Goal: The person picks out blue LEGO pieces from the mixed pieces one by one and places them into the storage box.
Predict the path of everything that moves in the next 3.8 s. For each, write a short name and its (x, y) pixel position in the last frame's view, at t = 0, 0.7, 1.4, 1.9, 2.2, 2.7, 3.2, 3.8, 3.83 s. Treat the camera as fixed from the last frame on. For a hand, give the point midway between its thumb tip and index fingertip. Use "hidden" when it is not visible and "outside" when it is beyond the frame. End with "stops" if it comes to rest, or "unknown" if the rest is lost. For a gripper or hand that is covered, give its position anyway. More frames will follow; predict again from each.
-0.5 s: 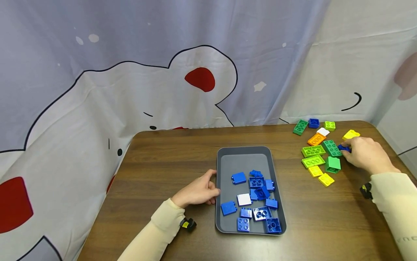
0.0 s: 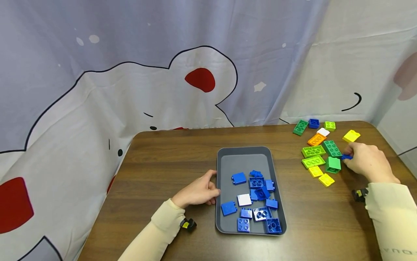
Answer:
small blue LEGO brick: (347, 157) (336, 150) (277, 176) (262, 195) (261, 201) (258, 204) stops
right hand: (341, 156) (325, 150) (269, 176) (256, 196) (254, 202) (248, 206) (262, 187) (285, 143) (286, 142)

